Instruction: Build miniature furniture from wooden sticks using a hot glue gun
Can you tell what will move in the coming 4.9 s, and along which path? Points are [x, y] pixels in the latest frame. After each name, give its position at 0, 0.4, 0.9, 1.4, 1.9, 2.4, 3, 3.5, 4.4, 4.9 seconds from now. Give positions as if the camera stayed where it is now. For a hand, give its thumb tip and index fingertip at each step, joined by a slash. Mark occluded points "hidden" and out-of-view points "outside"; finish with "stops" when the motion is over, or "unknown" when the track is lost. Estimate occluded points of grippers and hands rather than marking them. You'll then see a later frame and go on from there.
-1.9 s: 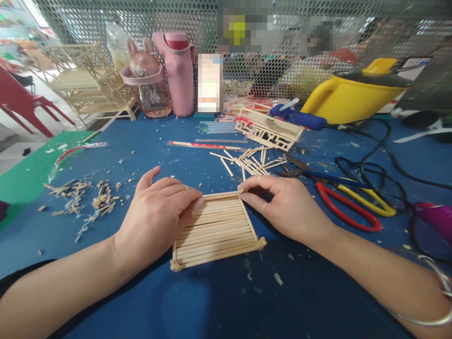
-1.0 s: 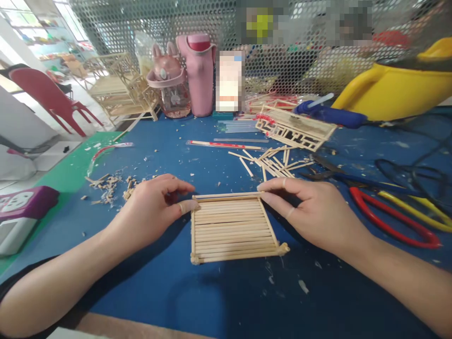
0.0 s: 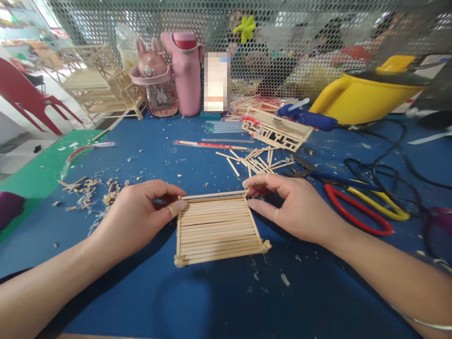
miniature wooden stick table: [218, 227] [218, 227] [219, 227] [218, 227] [219, 238] [217, 222] [217, 215] [217, 215] [217, 218] [219, 213]
left hand: [187, 201]/[185, 199] [186, 205]/[186, 183] [183, 203]/[187, 191] [184, 200]/[189, 181] [180, 214]/[183, 163] [186, 196]/[181, 168] [164, 147]/[162, 151] [170, 158]/[165, 162] [192, 184]/[191, 185] [191, 184]/[191, 185]
right hand: [253, 200]/[244, 188] [259, 198]/[245, 167] [246, 195]/[238, 183] [243, 194]/[235, 183] [249, 200]/[234, 180] [250, 201]/[242, 169] [268, 172]/[279, 138] [287, 151]/[276, 167] [248, 191]/[242, 194] [251, 193]/[243, 184]

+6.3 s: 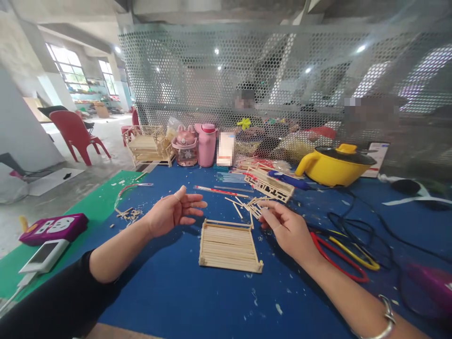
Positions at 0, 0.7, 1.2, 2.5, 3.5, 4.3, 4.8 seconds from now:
miniature wooden stick table: [229, 247] [229, 247] [229, 247] [228, 247] [231, 232] [234, 217] [236, 215]
left hand: [189, 187]/[203, 198] [204, 199]/[200, 204] [193, 191]/[193, 204] [211, 221]/[213, 224] [210, 213]/[205, 220] [201, 206]/[201, 198] [206, 207]/[206, 193]
right hand: [262, 208]/[256, 205] [261, 213]/[256, 206] [260, 214]/[254, 208] [249, 228]/[246, 232] [252, 222]/[246, 213] [261, 224]/[263, 212] [263, 220]/[261, 214]

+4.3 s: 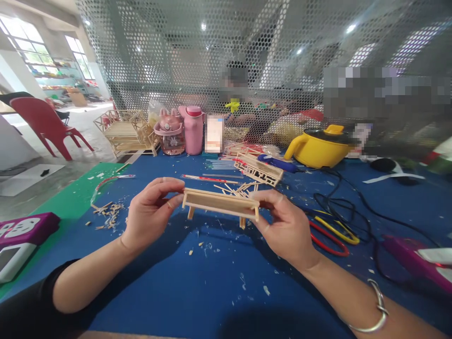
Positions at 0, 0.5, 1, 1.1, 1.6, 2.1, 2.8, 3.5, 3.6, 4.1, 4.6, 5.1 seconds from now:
miniature wooden stick table: [220, 204] [222, 201] [221, 205] [222, 206] [224, 205] [218, 202] [212, 209] [208, 210] [208, 210] [209, 212] [210, 209] [212, 207]
left hand: [184, 194]/[184, 186] [189, 195]/[190, 180] [189, 198]/[192, 181] [190, 200]/[192, 182] [193, 201]/[194, 187] [191, 210]/[192, 204] [194, 217]/[191, 199] [184, 199]/[182, 191] [185, 200]/[182, 193] [185, 201]/[180, 196] [184, 202]/[180, 182] [186, 205]/[184, 182]
right hand: [250, 209]/[251, 196] [252, 205]/[249, 199] [248, 208]/[248, 201] [249, 207]/[248, 201] [253, 204]/[250, 199] [249, 206]/[239, 209] [234, 217]/[240, 224] [236, 202]/[241, 227] [236, 201]/[241, 228] [237, 201]/[241, 228] [239, 198]/[243, 224] [245, 194]/[245, 220]

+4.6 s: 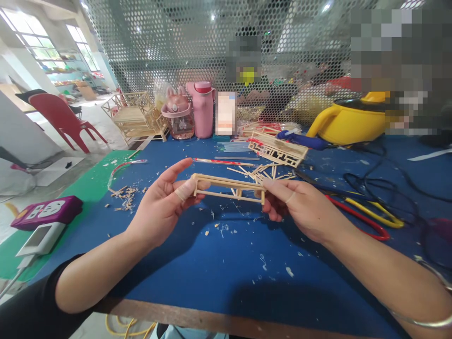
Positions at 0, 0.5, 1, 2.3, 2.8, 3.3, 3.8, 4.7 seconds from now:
miniature wooden stick table: [229, 187] [235, 185] [235, 183] [214, 178] [211, 169] [221, 177] [225, 183] [202, 190]
short wooden stick: hidden hidden hidden hidden hidden [260, 176] [224, 193] [250, 189]
left hand: [200, 180]/[194, 162] [202, 185]/[198, 161] [201, 187]/[201, 173] [199, 194]/[207, 184] [196, 177]/[194, 168] [206, 189]/[206, 163] [214, 200]/[209, 171] [197, 161]/[193, 171]
right hand: [261, 177]/[264, 205] [268, 172]/[267, 200] [257, 190]/[256, 202] [276, 187]/[272, 190] [257, 187]/[263, 191] [283, 182]/[280, 174] [246, 196]/[242, 189] [237, 211]/[225, 196]

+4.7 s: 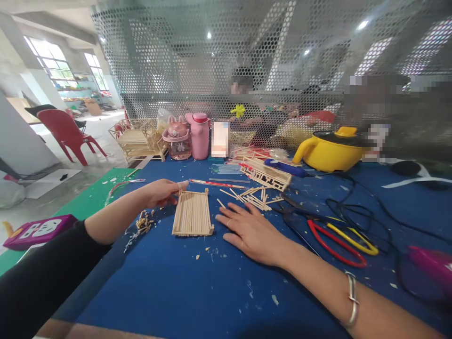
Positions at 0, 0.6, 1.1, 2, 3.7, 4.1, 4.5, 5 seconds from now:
miniature wooden stick table: [193, 214] [206, 214] [206, 221] [203, 219] stops
red and clear chopstick packet: [217, 185] [217, 185] [218, 178] [221, 157] hidden hidden hidden hidden
short wooden stick: [237, 216] [249, 215] stops
long wooden chopstick: hidden hidden hidden hidden [249, 175] [240, 180] [216, 183] [242, 221]
long wooden chopstick: hidden hidden hidden hidden [247, 175] [236, 185] [232, 180] [232, 180]
left hand: [191, 184]/[187, 193] [194, 211]/[190, 198] [191, 209]/[204, 206] [207, 128]/[221, 138] unknown
right hand: [225, 234]/[215, 218] [238, 184]/[238, 182] [241, 182]/[236, 181] [239, 180]/[232, 186] [269, 156]/[258, 170] [258, 159]/[249, 175] [260, 171]/[258, 181] [244, 229]/[234, 217]

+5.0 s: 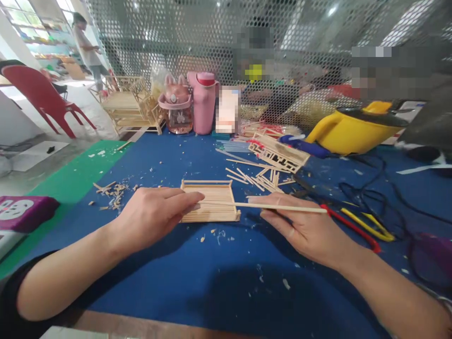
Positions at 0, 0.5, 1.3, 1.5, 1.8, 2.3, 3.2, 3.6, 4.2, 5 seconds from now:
long wooden chopstick: [261, 206] [247, 224] [229, 213] [234, 217] [230, 222] [229, 217] [230, 216] [231, 225] [228, 217] [243, 226]
left hand: [190, 203]/[200, 197] [189, 207]/[201, 204] [185, 226]/[185, 215] [187, 221]/[185, 216] [188, 223]/[190, 216] [188, 223]/[190, 215] [192, 223]/[192, 218] [192, 222]/[192, 221] [190, 222]/[193, 219] [232, 231]/[231, 223]
right hand: [262, 215]/[249, 200] [268, 233]/[253, 221] [264, 213]/[251, 211] [271, 212]/[261, 212] [263, 221]/[256, 221] [261, 218]/[255, 215] [249, 214]/[245, 215] [249, 218]/[246, 219] [247, 216]/[244, 216] [256, 231]/[247, 223]

